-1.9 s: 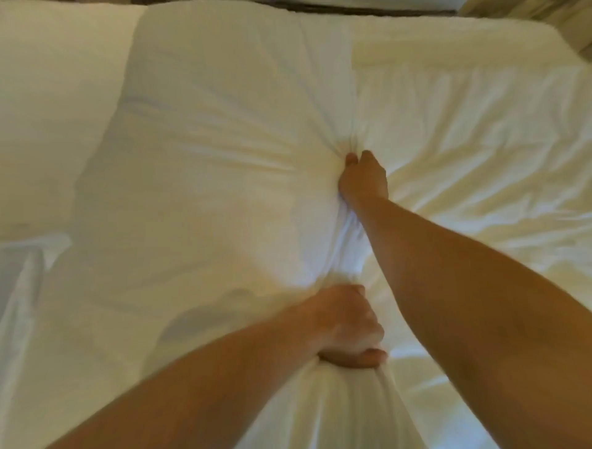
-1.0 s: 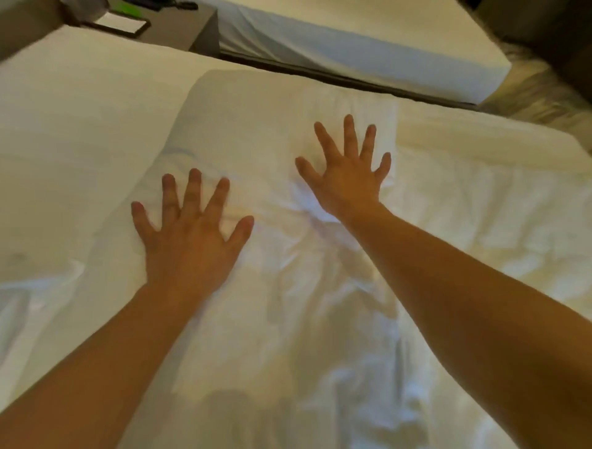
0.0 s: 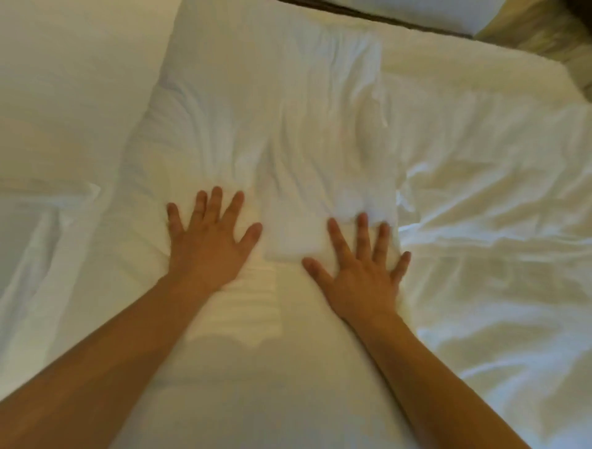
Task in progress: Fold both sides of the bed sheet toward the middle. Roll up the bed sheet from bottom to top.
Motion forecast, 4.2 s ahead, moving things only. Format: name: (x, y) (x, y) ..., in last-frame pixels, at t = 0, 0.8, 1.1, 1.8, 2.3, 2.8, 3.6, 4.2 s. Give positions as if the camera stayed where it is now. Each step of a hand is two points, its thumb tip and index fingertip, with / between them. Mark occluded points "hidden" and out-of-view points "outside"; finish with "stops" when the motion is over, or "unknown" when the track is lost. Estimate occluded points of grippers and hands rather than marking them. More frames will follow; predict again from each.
white duvet (bed sheet): (352, 231) (418, 280) (438, 285) outside outside outside outside outside
left hand: (256, 223)/(235, 190) (291, 399)/(245, 352) (347, 419)/(298, 367) outside outside outside/(591, 225) outside/(590, 222) outside
right hand: (311, 259)/(338, 219) (365, 416)/(381, 354) outside/(400, 397) outside outside outside outside outside

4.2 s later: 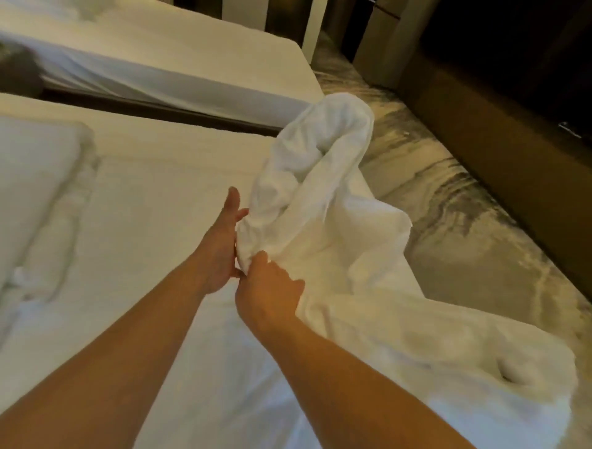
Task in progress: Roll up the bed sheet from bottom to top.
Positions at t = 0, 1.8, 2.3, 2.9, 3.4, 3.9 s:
white duvet (bed sheet): (296, 278) hidden (108, 329) (70, 315) (24, 330) outside

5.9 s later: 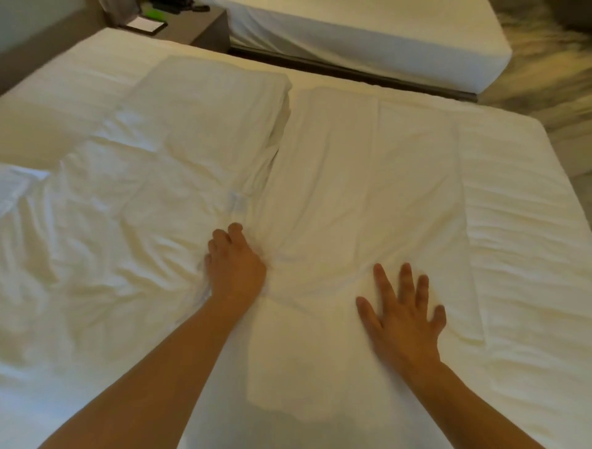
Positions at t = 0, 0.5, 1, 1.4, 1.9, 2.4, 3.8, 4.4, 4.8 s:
white duvet (bed sheet): (268, 231) (289, 212) (306, 194) (310, 203) (310, 217) (289, 214) (26, 188) (9, 179) outside
left hand: (248, 258)/(235, 239) (315, 202)/(294, 176) (320, 156)/(303, 134) (319, 163)/(300, 142) (332, 229)/(310, 196) (276, 194)/(272, 188) (48, 106)/(56, 110) outside/(6, 143) outside/(8, 166)
right hand: (364, 299)/(383, 265) (373, 228)/(391, 208) (365, 177)/(385, 160) (362, 185)/(378, 169) (450, 251)/(440, 267) (437, 135)/(431, 148) outside outside outside

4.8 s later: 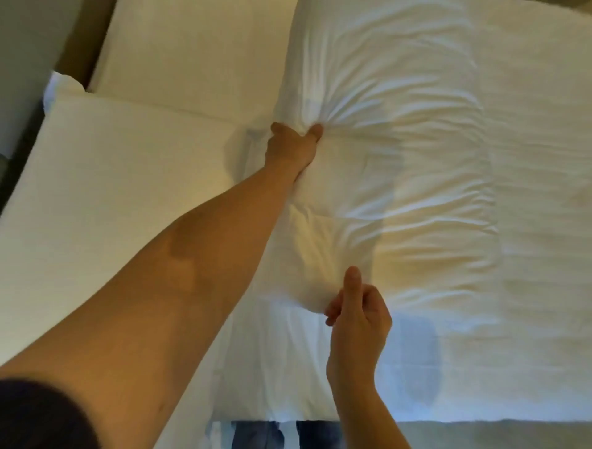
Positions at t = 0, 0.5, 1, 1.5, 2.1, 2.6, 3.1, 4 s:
white duvet (bed sheet): (384, 162) (393, 177) (389, 171) (392, 131) (366, 85) (347, 96) (361, 85) (373, 118)
left hand: (320, 123)/(282, 131) (315, 114)/(285, 120) (302, 113)/(277, 82) (334, 144)/(318, 113) (337, 100)/(305, 76) (322, 109)/(295, 100) (319, 115)/(292, 99) (320, 83)/(279, 114)
right hand: (354, 271)/(339, 303) (345, 265)/(326, 272) (315, 274)/(307, 280) (427, 118)/(419, 112) (328, 10)/outside (309, 18)/outside (315, 34)/(322, 19) (446, 102)/(441, 133)

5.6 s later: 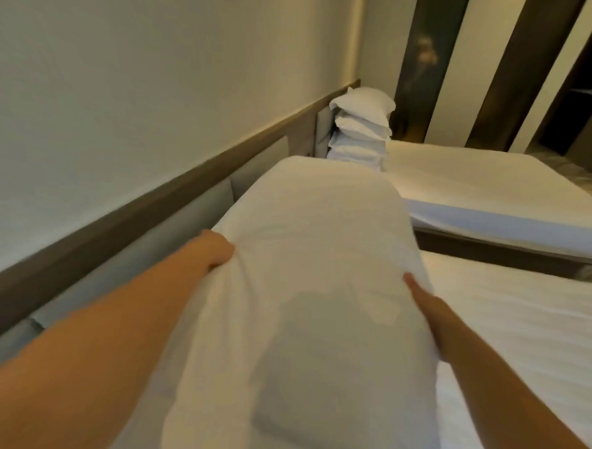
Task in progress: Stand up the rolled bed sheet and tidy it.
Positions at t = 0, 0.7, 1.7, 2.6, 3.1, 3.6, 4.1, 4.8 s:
white duvet (bed sheet): (310, 296) (281, 331) outside outside outside outside stops
white pillow: (272, 448) (272, 448) (272, 448) outside outside outside hidden outside
left hand: (243, 239)/(217, 236) (260, 327)/(251, 307) outside outside unknown
right hand: (386, 283)/(404, 304) (329, 339)/(358, 330) outside/(182, 439) outside outside outside unknown

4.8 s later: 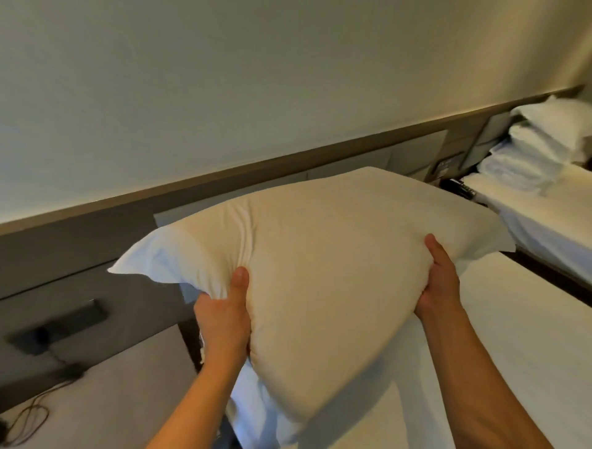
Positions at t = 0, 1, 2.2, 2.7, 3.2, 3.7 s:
white pillow: (324, 268) (368, 228) (367, 237) (366, 240) (368, 224) (367, 228)
left hand: (243, 263)/(231, 265) (306, 262)/(284, 279) (289, 244)/(286, 255) (285, 261)/(285, 266) (355, 241)/(355, 229) (319, 240)/(316, 226)
right hand: (420, 237)/(412, 239) (376, 261)/(403, 262) (365, 318)/(347, 333) (366, 347)/(353, 350) (366, 252)/(383, 245) (369, 284)/(387, 274)

